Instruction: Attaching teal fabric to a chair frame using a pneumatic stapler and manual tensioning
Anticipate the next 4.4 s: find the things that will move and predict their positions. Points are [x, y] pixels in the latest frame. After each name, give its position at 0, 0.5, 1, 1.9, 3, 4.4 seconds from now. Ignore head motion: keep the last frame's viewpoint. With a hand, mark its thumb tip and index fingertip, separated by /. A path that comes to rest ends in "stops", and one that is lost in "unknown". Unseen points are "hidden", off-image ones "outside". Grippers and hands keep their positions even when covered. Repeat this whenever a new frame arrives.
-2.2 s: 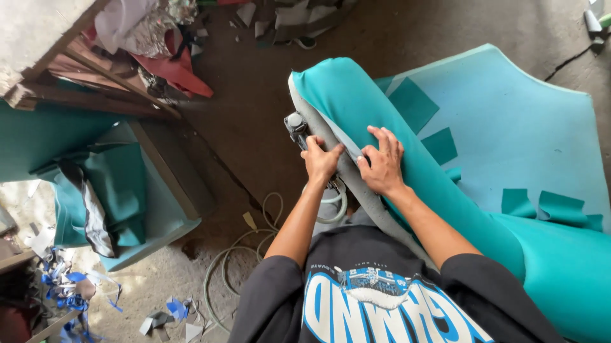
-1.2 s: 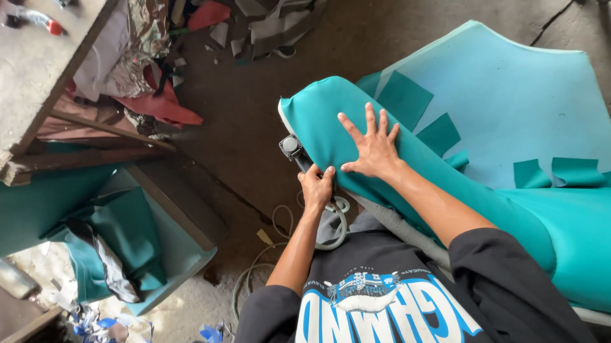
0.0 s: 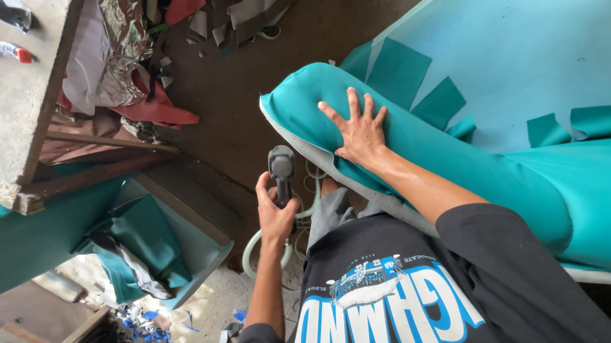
pneumatic stapler: [281, 171] [314, 168] [312, 166] [320, 176] [334, 181] [319, 193]
chair frame with teal fabric: [458, 152] [471, 146] [470, 136] [461, 152] [470, 151] [474, 150]
left hand: [296, 199]/[271, 175] [317, 196]/[313, 195] [312, 191]/[307, 196] [315, 204]/[313, 205] [331, 209]/[328, 211] [325, 211]/[317, 202]
right hand: [341, 153]/[321, 101] [339, 154]/[320, 103] [337, 153]/[319, 102] [337, 209]/[343, 172] [364, 216]/[360, 189] [361, 201]/[357, 182]

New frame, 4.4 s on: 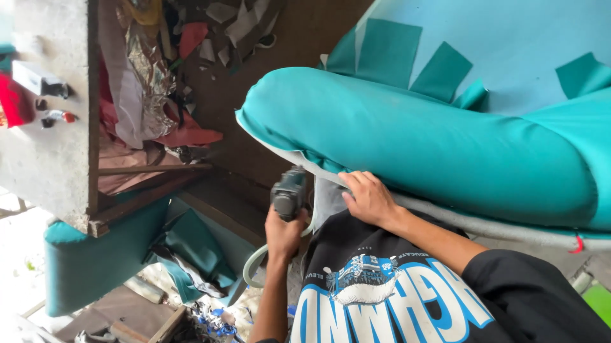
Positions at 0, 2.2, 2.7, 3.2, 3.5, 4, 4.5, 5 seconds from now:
pneumatic stapler: [289, 194] [69, 17] [46, 32] stops
chair frame with teal fabric: [453, 124] [388, 127] [338, 127] [339, 127] [342, 122] [355, 131] [366, 105] [343, 107]
left hand: [299, 210]/[293, 202] [90, 29]/outside [172, 56]/[171, 34] [246, 122]/[271, 93] [257, 127]/[273, 89] [247, 128]/[248, 116] [264, 117]/[268, 126] [250, 116]/[253, 126]
right hand: [344, 194]/[339, 176] [265, 128]/[285, 145] [264, 143]/[271, 144] [272, 134]/[271, 141] [277, 133]/[271, 144] [255, 129]/[265, 119] [257, 120]/[251, 95] [252, 134]/[244, 122]

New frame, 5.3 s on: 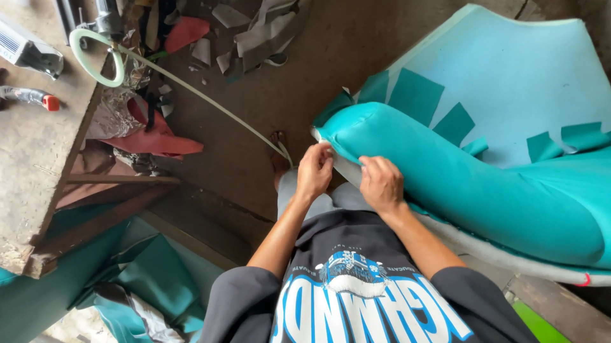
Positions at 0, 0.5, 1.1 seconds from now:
chair frame with teal fabric: [482, 162] [482, 165] [422, 142]
left hand: [331, 159]/[331, 149] [333, 150]/[338, 138] [318, 151]/[323, 140]
right hand: [363, 168]/[359, 159] [352, 163]/[348, 154] [338, 159]/[342, 144]

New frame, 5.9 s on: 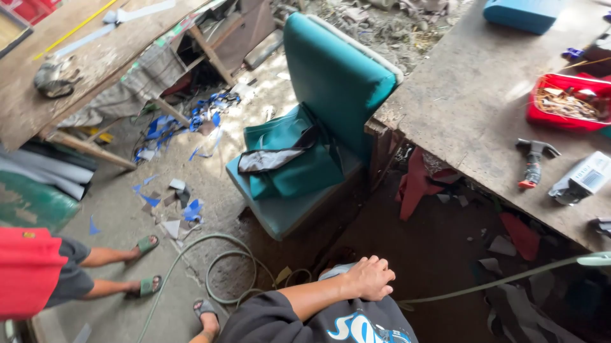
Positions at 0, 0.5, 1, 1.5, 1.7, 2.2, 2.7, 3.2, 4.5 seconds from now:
pneumatic stapler: [601, 227] [601, 227] [601, 227] [601, 227] [601, 227] outside outside outside outside
left hand: [391, 289]/[389, 280] [397, 286]/[399, 277] [425, 312]/[426, 305] [570, 222]/[566, 223] outside outside outside [610, 299]/[597, 290] outside

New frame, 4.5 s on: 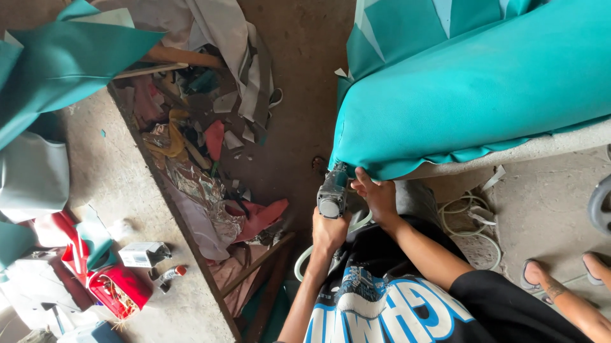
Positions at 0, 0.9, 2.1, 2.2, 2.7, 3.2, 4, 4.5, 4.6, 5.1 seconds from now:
pneumatic stapler: [333, 192] [350, 192] [369, 190] [366, 190] [383, 190] [392, 195] [404, 192] [414, 188] [410, 188] [329, 212]
chair frame with teal fabric: [473, 81] [470, 83] [484, 75] [480, 77] [480, 81] [485, 76] [489, 71] [480, 74] [480, 70] [474, 75]
left hand: [351, 205]/[346, 206] [361, 215]/[359, 217] [384, 206]/[383, 212] [381, 205]/[379, 211] [398, 203]/[395, 211] [406, 213]/[401, 219] [413, 215]/[409, 217] [422, 208]/[418, 208] [418, 209]/[413, 207] [346, 233]/[342, 234]
right hand: [356, 170]/[356, 179] [364, 166]/[363, 186] [388, 162]/[385, 193] [396, 162]/[393, 195] [394, 165]/[392, 197] [409, 166]/[404, 198] [424, 163]/[417, 194] [425, 162]/[426, 188] [424, 160]/[424, 185] [360, 175]/[366, 186]

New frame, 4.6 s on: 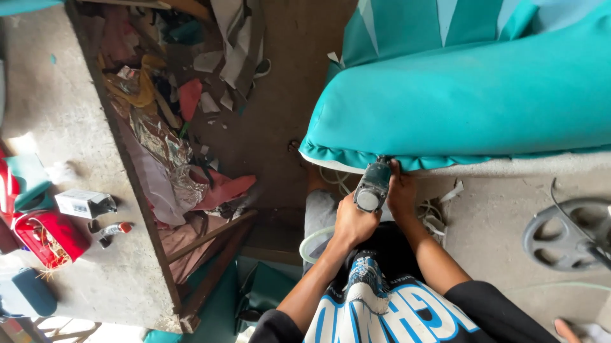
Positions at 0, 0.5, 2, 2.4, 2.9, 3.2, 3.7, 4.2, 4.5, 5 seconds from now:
pneumatic stapler: [373, 187] [292, 196] [300, 180] [301, 178] [304, 183] [305, 178] [292, 182] [296, 174] [261, 184] [216, 159]
chair frame with teal fabric: [463, 86] [456, 89] [447, 85] [444, 86] [447, 86] [446, 82] [451, 82] [449, 85] [447, 80] [433, 84]
left hand: [377, 208]/[373, 205] [304, 219]/[301, 220] [307, 202]/[306, 203] [306, 201]/[304, 203] [307, 205]/[306, 204] [308, 199]/[307, 200] [296, 205]/[295, 207] [303, 195]/[300, 198] [275, 199]/[274, 200] [217, 179]/[218, 180]
right hand: [393, 163]/[388, 187] [330, 165]/[334, 177] [319, 151]/[323, 164] [321, 157]/[320, 174] [321, 156]/[322, 163] [321, 156]/[321, 164] [317, 158]/[322, 163] [319, 158]/[321, 165] [321, 154]/[323, 164] [326, 154]/[342, 165]

